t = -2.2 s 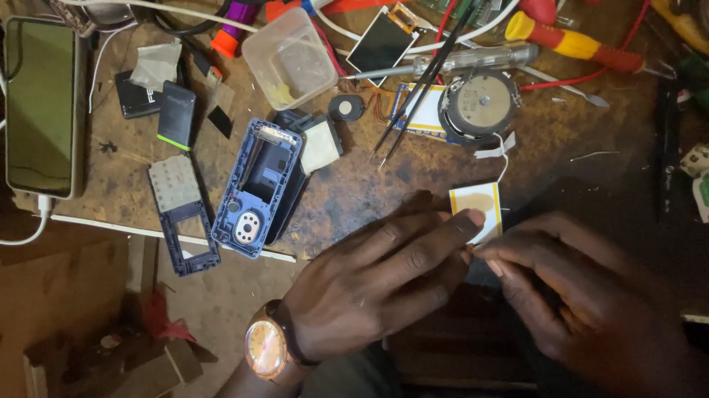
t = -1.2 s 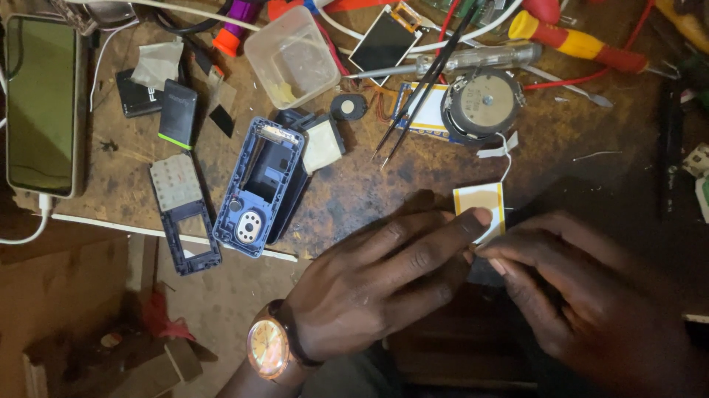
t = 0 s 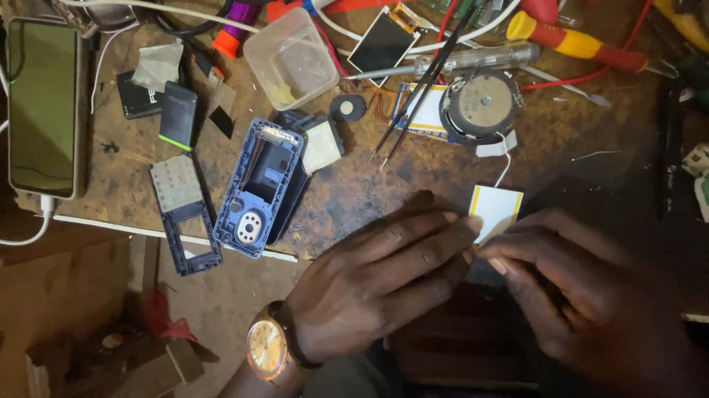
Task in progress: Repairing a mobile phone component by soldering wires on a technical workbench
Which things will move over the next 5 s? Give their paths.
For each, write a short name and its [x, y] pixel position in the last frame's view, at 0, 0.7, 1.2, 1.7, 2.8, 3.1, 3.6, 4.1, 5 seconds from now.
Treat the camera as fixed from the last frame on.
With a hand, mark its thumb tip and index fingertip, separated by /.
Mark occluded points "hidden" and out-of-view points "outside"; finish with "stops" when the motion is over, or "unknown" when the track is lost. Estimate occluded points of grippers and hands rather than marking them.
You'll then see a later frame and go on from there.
small white LCD panel with yellow edges: [494, 213] [493, 214] [492, 215] outside [366, 140] [353, 135] [504, 145] [507, 210] [501, 209]
left hand: [451, 272]/[467, 258] [447, 276]/[467, 259] [449, 272]/[466, 258] [651, 375]/[681, 366] [353, 140]/[354, 124] [336, 120]/[335, 145] [429, 203]/[450, 181] [466, 280]/[484, 251] [465, 286]/[478, 253]
right hand: [503, 259]/[478, 250] [499, 259]/[477, 251] [503, 255]/[477, 248] outside/[676, 352] outside outside outside [667, 247]/[685, 196] [685, 199]/[702, 190]

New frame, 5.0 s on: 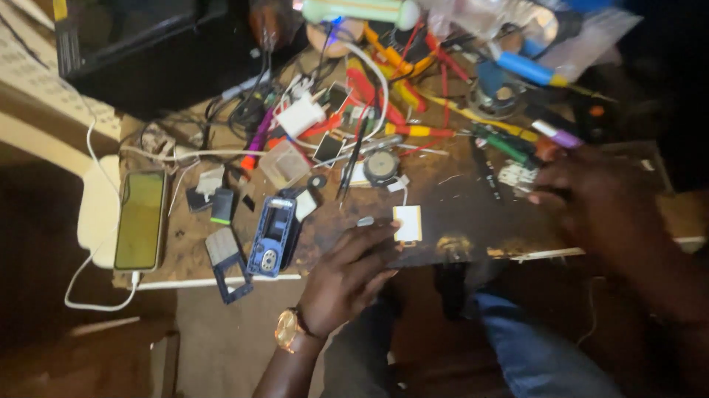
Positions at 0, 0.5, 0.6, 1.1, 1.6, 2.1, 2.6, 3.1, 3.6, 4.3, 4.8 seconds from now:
small white LCD panel with yellow edges: [407, 223] [401, 225] [401, 228] [394, 224] [379, 216] [389, 223] stops
razor blade: hidden hidden hidden [425, 240] [412, 238] [423, 238] [410, 244] [431, 229] [413, 250] stops
green, red and white paper blade wrapper: [568, 207] [578, 220] hidden hidden hidden hidden hidden hidden hidden hidden hidden
left hand: [399, 274]/[402, 252] [402, 235]/[390, 202] [400, 239]/[390, 208] [390, 242]/[394, 228] [382, 240]/[386, 231] [383, 255]/[390, 245] [384, 253]/[390, 253] [382, 253]/[393, 253] stops
right hand: [532, 201]/[538, 194] [532, 212]/[535, 201] [509, 226]/[505, 212] [418, 245]/[412, 241] [423, 241]/[417, 237] [431, 244]/[426, 236] [420, 252]/[404, 241] [435, 234]/[431, 229] [423, 253]/[410, 245] stops

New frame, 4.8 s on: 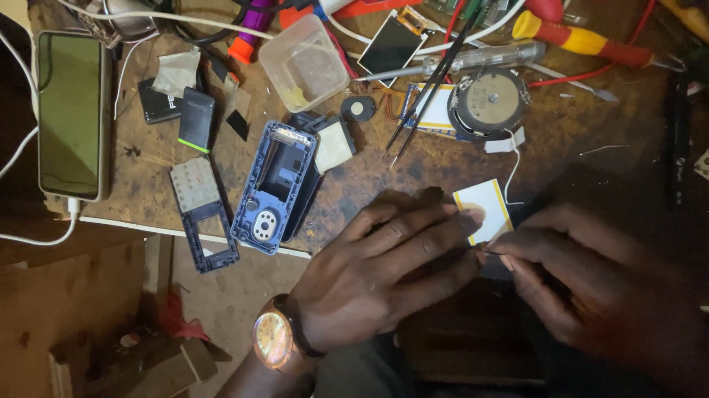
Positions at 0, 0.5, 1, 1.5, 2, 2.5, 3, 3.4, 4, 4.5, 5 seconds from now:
razor blade: [492, 252] [492, 252] [491, 252] [490, 251] [492, 249] [491, 249] [492, 250] [493, 250] [520, 253] [507, 248] [517, 249]
right hand: [510, 262]/[491, 242] [508, 261]/[491, 249] [506, 263]/[491, 247] [508, 264]/[494, 248] [512, 260]/[499, 252] [509, 257]/[497, 245] [509, 258]/[498, 246] [507, 269]/[495, 249] [523, 276]/[507, 232] [525, 267]/[503, 239] [509, 263]/[498, 239]

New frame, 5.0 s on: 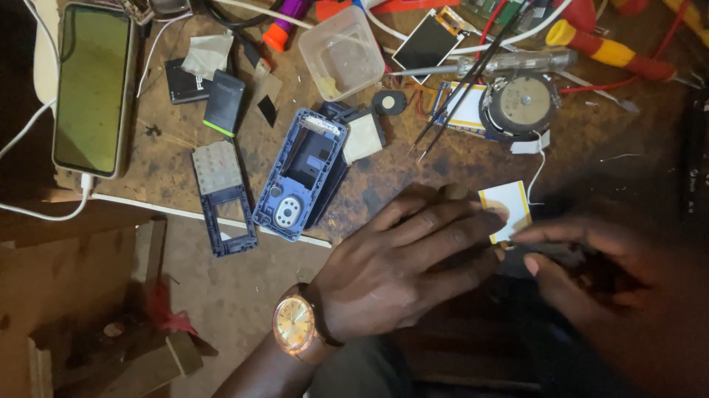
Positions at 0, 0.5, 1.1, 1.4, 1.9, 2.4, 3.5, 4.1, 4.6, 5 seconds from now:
razor blade: [534, 250] [533, 241] [512, 246] [511, 246] [510, 246] [522, 228] stops
right hand: [525, 263]/[515, 239] [533, 262]/[531, 225] [520, 259]/[505, 250] [517, 257]/[498, 251] [518, 256]/[500, 254] [518, 246]/[508, 237] [514, 245]/[509, 250] [518, 245]/[511, 243] [517, 247]/[514, 231] [516, 248]/[514, 240]

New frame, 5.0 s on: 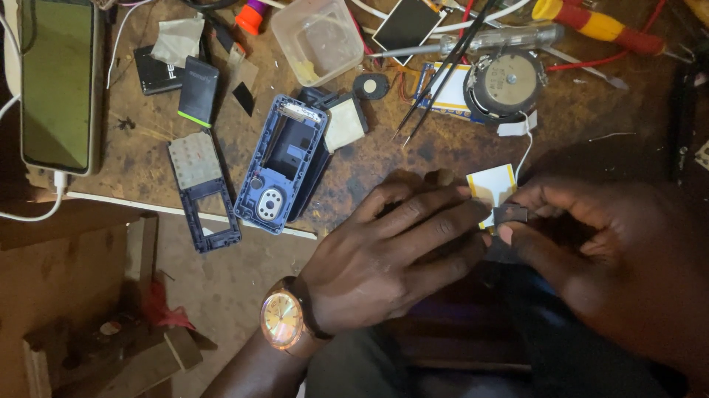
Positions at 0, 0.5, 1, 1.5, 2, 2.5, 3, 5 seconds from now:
small white LCD panel with yellow edges: [493, 195] [493, 195] [493, 195] [492, 194] [491, 194] [492, 195] [491, 194] [466, 178]
razor blade: [511, 214] [511, 216] [510, 216] [510, 216] [510, 217] [510, 217] [509, 217] [705, 185]
left hand: [465, 250]/[485, 242] [466, 248]/[484, 242] [464, 250]/[483, 244] [464, 252]/[486, 242] [465, 251]/[484, 241] [461, 252]/[482, 244] [462, 252]/[482, 243] [392, 202]/[439, 173]
right hand: [506, 233]/[504, 225] [506, 231]/[500, 232] [507, 231]/[502, 232] [506, 231]/[506, 232] [507, 231]/[503, 231] [507, 232]/[504, 227] [505, 231]/[504, 233] outside

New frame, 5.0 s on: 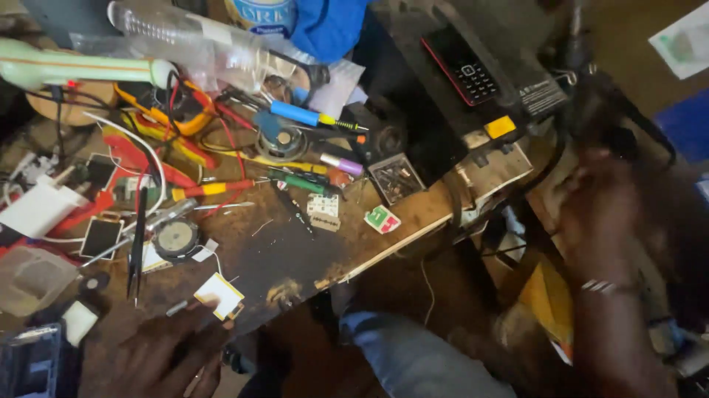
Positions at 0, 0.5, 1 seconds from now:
left hand: [168, 351]/[196, 306] [215, 363]/[229, 336] [215, 363]/[230, 334]

